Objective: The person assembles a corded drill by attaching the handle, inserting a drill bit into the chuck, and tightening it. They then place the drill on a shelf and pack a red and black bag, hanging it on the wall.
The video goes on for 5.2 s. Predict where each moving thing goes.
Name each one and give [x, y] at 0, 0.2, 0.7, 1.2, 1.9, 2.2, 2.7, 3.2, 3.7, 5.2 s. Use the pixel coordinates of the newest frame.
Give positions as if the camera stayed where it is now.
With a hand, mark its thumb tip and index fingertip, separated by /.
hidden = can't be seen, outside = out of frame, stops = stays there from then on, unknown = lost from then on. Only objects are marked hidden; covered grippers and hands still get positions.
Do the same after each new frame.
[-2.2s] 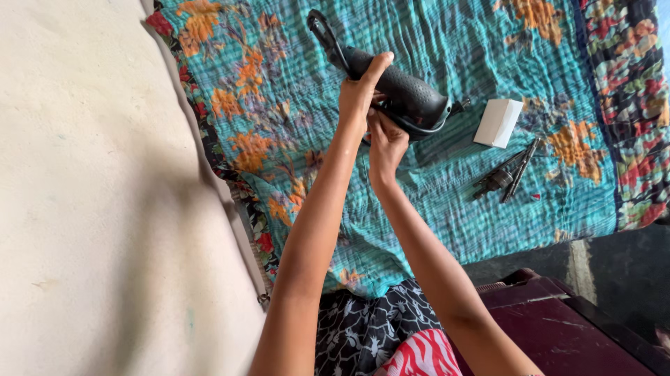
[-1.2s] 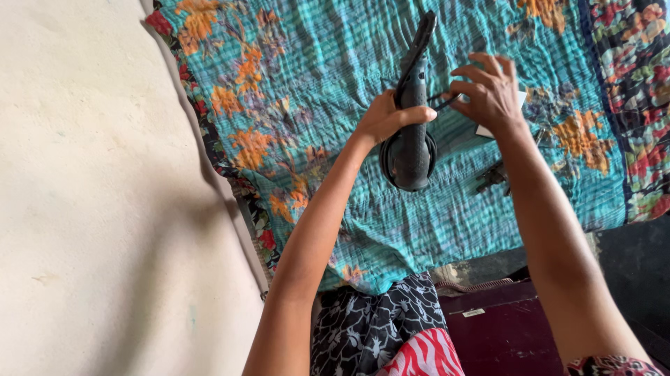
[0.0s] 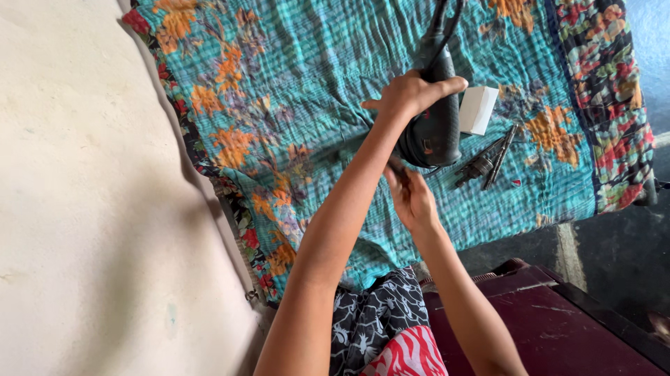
black and blue corded drill: [434, 123] [429, 117] [408, 119] [396, 129] [373, 112] [369, 118] [374, 114] [387, 98] [431, 95] [432, 102]
metal drill chuck adapter: [478, 167] [478, 167] [478, 167] [478, 167] [478, 167] [478, 167] [478, 167] [478, 167] [478, 167] [495, 169]
left hand: [461, 87]/[427, 90] [452, 79]/[423, 99] [416, 73]/[408, 82] [409, 91]/[403, 94] [376, 62]/[370, 61] [374, 63]/[366, 61] [385, 80]/[373, 77] [404, 108]/[369, 94] [448, 120]/[407, 86] [437, 115]/[427, 85]
right hand: [410, 165]/[392, 158] [411, 149]/[405, 134] [387, 187]/[386, 179] [407, 108]/[404, 98] [410, 179]/[419, 160] [352, 194]/[367, 165] [359, 164]/[377, 158] [358, 158]/[402, 83] [392, 115]/[438, 88] [483, 174]/[490, 166]

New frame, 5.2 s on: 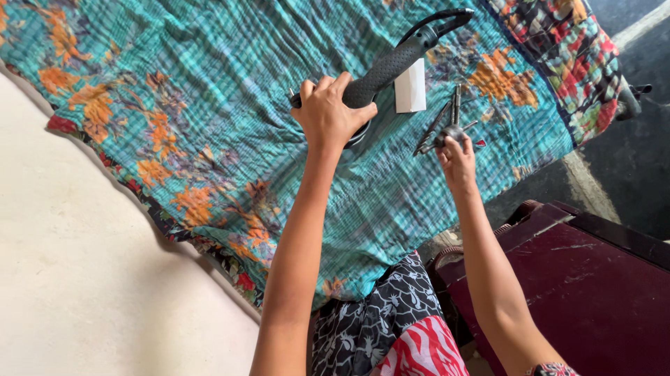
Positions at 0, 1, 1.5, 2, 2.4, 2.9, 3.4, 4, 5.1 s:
black and blue corded drill: [360, 96] [243, 177] [253, 183] [259, 177] [320, 159] [354, 132] [310, 125] [304, 129] [306, 136]
metal drill chuck adapter: [451, 137] [339, 126] [321, 115] [330, 108] [428, 98] [443, 95] [399, 102] [397, 89] [410, 143]
left hand: [369, 107]/[349, 81] [192, 199]/[189, 191] [212, 205]/[217, 202] [215, 205]/[217, 200] [266, 176]/[276, 157] [316, 128]/[334, 120] [372, 161]/[349, 114] [364, 146]/[357, 119] [365, 149]/[359, 125]
right hand: [449, 139]/[455, 128] [345, 116]/[346, 115] [320, 112]/[330, 110] [325, 111]/[337, 103] [434, 101]/[422, 96] [428, 115]/[438, 81] [385, 120]/[404, 87] [383, 100]/[405, 68] [402, 163]/[401, 121]

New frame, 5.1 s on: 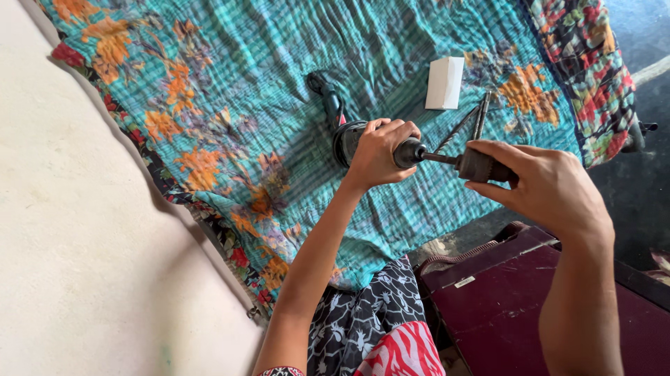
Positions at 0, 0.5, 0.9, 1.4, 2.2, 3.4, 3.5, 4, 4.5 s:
black and blue corded drill: [353, 142] [347, 144] [348, 145] [349, 142] [342, 143] stops
metal drill chuck adapter: [482, 166] [440, 158] [445, 157] [446, 160] [435, 141] stops
long dark drill bit: [456, 128] [456, 128] [456, 128] [456, 128] [456, 128] [485, 111] [528, 117] [627, 141] [616, 140]
left hand: [415, 163]/[414, 138] [414, 162]/[416, 139] [418, 162]/[420, 140] [417, 166]/[422, 140] [410, 155]/[412, 134] stops
right hand: [470, 186]/[474, 141] [452, 162]/[448, 142] [439, 172]/[465, 155] [510, 133]/[475, 117] [432, 158]/[443, 145] [470, 143]/[472, 131] [510, 150]/[509, 140] [579, 164]/[577, 150] [586, 163]/[591, 146]

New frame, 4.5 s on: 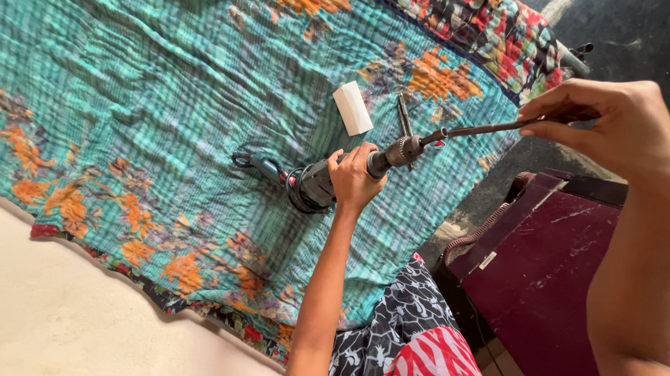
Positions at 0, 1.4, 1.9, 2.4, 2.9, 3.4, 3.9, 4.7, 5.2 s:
metal drill chuck adapter: [404, 150] [402, 151] [400, 151] [400, 153] [397, 165] [387, 180] [387, 182] [410, 153] [414, 152]
long dark drill bit: [502, 126] [510, 105] [504, 104] [520, 105] [547, 119] [466, 160] [446, 168] [419, 108] [421, 110]
left hand: [381, 167]/[376, 153] [377, 165]/[373, 152] [375, 165]/[372, 151] [377, 167]/[374, 154] [380, 173]/[373, 159] [378, 178]/[370, 166] [377, 179]/[369, 164] [386, 168]/[378, 151] [386, 165]/[381, 147]
right hand: [531, 126]/[529, 109] [526, 94]/[534, 92] [508, 90]/[516, 93] [518, 98]/[523, 97] [542, 106]/[530, 112] [417, 187]/[416, 172] [412, 173]/[415, 162] [405, 118]/[406, 107] [412, 116]/[404, 111]

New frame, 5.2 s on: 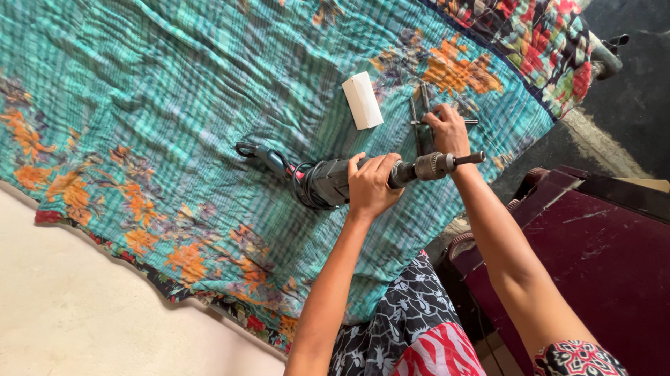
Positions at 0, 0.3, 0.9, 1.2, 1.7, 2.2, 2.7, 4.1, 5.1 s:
black and blue corded drill: [327, 183] [329, 179] [331, 175] [330, 176] [328, 177] [328, 183] [342, 183] [358, 186] [351, 214]
metal drill chuck adapter: [433, 166] [436, 167] [434, 170] [433, 171] [431, 172] [429, 173] [455, 170] [469, 155] [442, 174]
long dark drill bit: [445, 122] [454, 121] [425, 116] [420, 109] [464, 135] [487, 140] [485, 164] [477, 138] [453, 155]
pair of steel drill bits: [422, 113] [431, 121] [422, 107] [418, 104] [461, 137] [495, 144] [494, 183] [449, 162] [431, 182]
left hand: [402, 176]/[399, 157] [405, 176]/[400, 157] [405, 177]/[401, 157] [403, 177]/[400, 158] [402, 178]/[398, 160] [399, 180]/[396, 162] [417, 183]/[418, 163] [303, 175]/[280, 174] [311, 234]/[281, 220]
right hand: [435, 124]/[427, 118] [450, 108]/[450, 106] [418, 122]/[433, 110] [420, 122]/[427, 107] [460, 134]/[461, 130] [482, 150]/[477, 135] [464, 183]/[461, 159] [440, 169]/[455, 154] [424, 182]/[432, 171]

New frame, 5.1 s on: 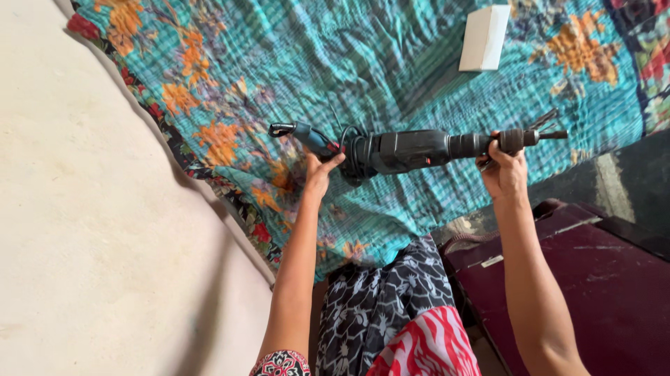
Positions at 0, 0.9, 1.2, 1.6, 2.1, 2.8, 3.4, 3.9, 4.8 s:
black and blue corded drill: [396, 151] [385, 224] [352, 294] outside outside outside outside outside outside
metal drill chuck adapter: [517, 139] [594, 210] outside hidden hidden outside outside outside outside
long dark drill bit: [540, 122] [630, 183] [557, 248] outside hidden hidden outside outside hidden
pair of steel drill bits: [543, 124] [634, 183] hidden hidden hidden hidden outside outside hidden
left hand: [343, 158]/[312, 134] [308, 225]/[256, 184] [225, 307]/[126, 245] unknown
right hand: [492, 143]/[505, 134] [553, 200]/[571, 185] [647, 262]/[647, 246] unknown

